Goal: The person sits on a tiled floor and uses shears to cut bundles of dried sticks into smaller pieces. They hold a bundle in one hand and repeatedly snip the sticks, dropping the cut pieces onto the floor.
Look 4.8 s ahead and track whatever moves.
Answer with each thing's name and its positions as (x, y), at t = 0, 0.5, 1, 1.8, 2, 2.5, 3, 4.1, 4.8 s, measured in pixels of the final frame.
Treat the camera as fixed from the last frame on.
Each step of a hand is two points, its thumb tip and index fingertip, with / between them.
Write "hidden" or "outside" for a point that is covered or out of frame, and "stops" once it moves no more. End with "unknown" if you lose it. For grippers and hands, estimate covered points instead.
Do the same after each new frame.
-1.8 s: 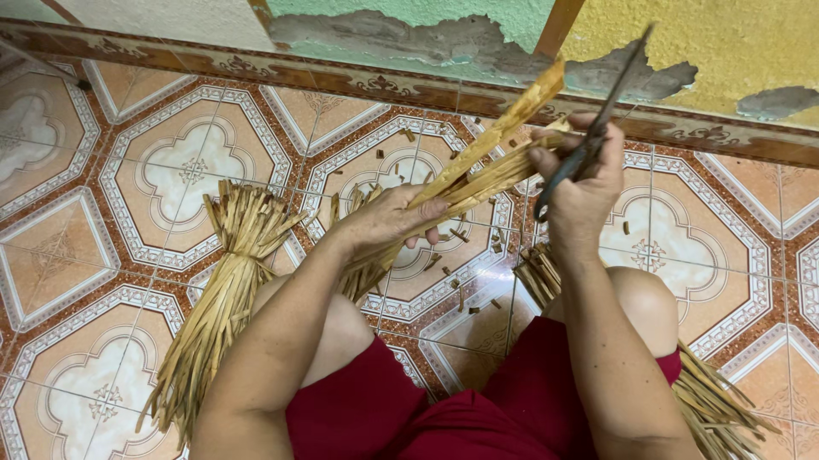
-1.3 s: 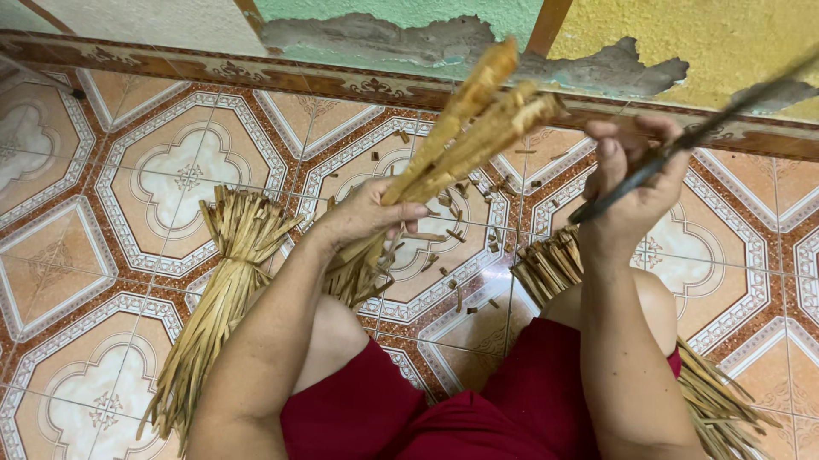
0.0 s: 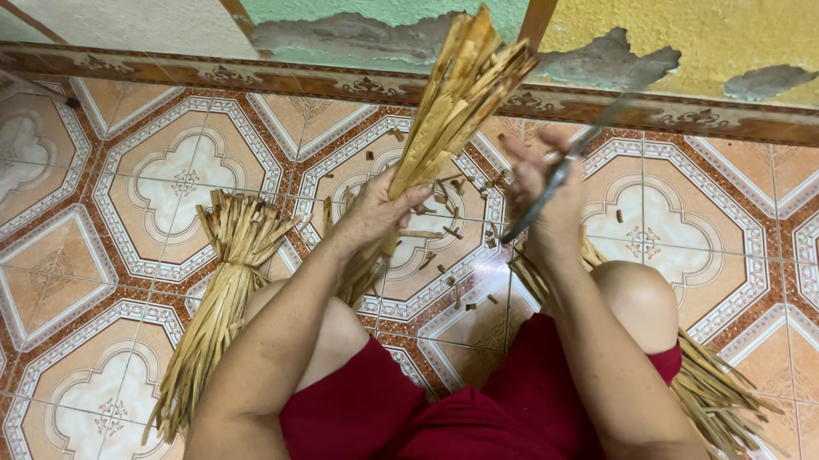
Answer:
dark metal shears: (571, 156) (509, 196) (524, 159) (509, 179) (575, 138) (538, 148) (540, 152) (484, 182) (491, 184)
loose bunch of dried sticks: (407, 185) (448, 220) (404, 200) (404, 215) (402, 209) (409, 216) (405, 216) (375, 185) (356, 187)
left hand: (429, 192)/(433, 178) (463, 253)/(458, 215) (433, 214)/(428, 200) (430, 235)/(436, 194) (430, 220)/(429, 209) (441, 199)/(458, 206) (443, 208)/(451, 204) (413, 177)/(404, 172) (392, 168)/(390, 165)
right hand: (527, 162)/(547, 137) (462, 196)/(467, 158) (489, 178)/(511, 130) (502, 213)/(511, 152) (524, 181)/(551, 127) (489, 180)/(517, 146) (492, 175)/(525, 137) (471, 214)/(480, 177) (476, 210)/(478, 179)

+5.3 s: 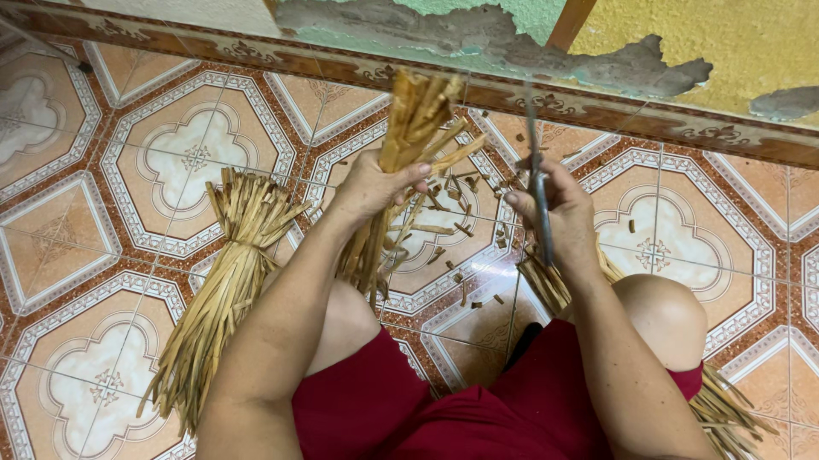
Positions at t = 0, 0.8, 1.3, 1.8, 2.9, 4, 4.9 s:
dark metal shears: (536, 169) (594, 146) (560, 164) (516, 185) (524, 181) (528, 179) (596, 151)
loose bunch of dried sticks: (390, 179) (436, 205) (407, 187) (403, 187) (399, 184) (400, 184) (437, 207)
left hand: (429, 168)/(427, 165) (467, 191)/(466, 207) (441, 165)/(437, 165) (436, 163)/(435, 169) (434, 161)/(430, 166) (439, 169)/(435, 175) (471, 212)/(463, 198)
right hand: (506, 198)/(519, 168) (537, 177)/(567, 139) (527, 185)/(536, 162) (496, 214)/(504, 190) (500, 212)/(511, 178) (508, 210)/(520, 178) (548, 179)/(577, 143)

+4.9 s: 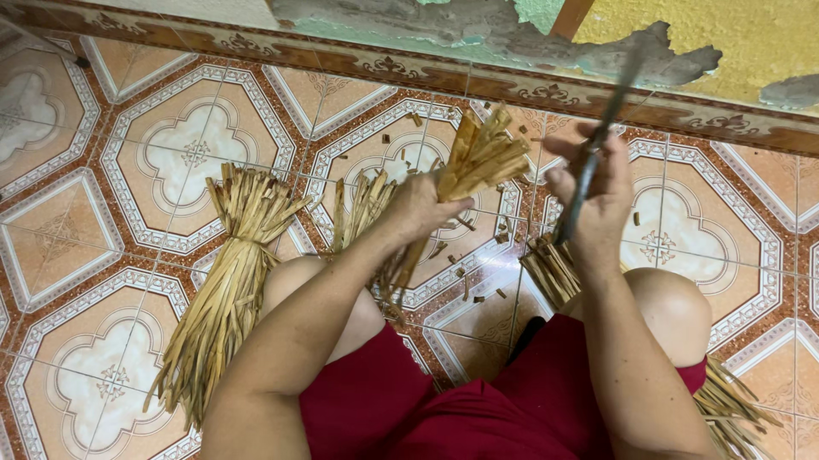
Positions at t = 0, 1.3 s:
dark metal shears: (595, 143) (537, 177)
left hand: (470, 206)/(461, 193) (457, 210)/(446, 182)
right hand: (546, 172)/(575, 135) (530, 200)/(541, 150)

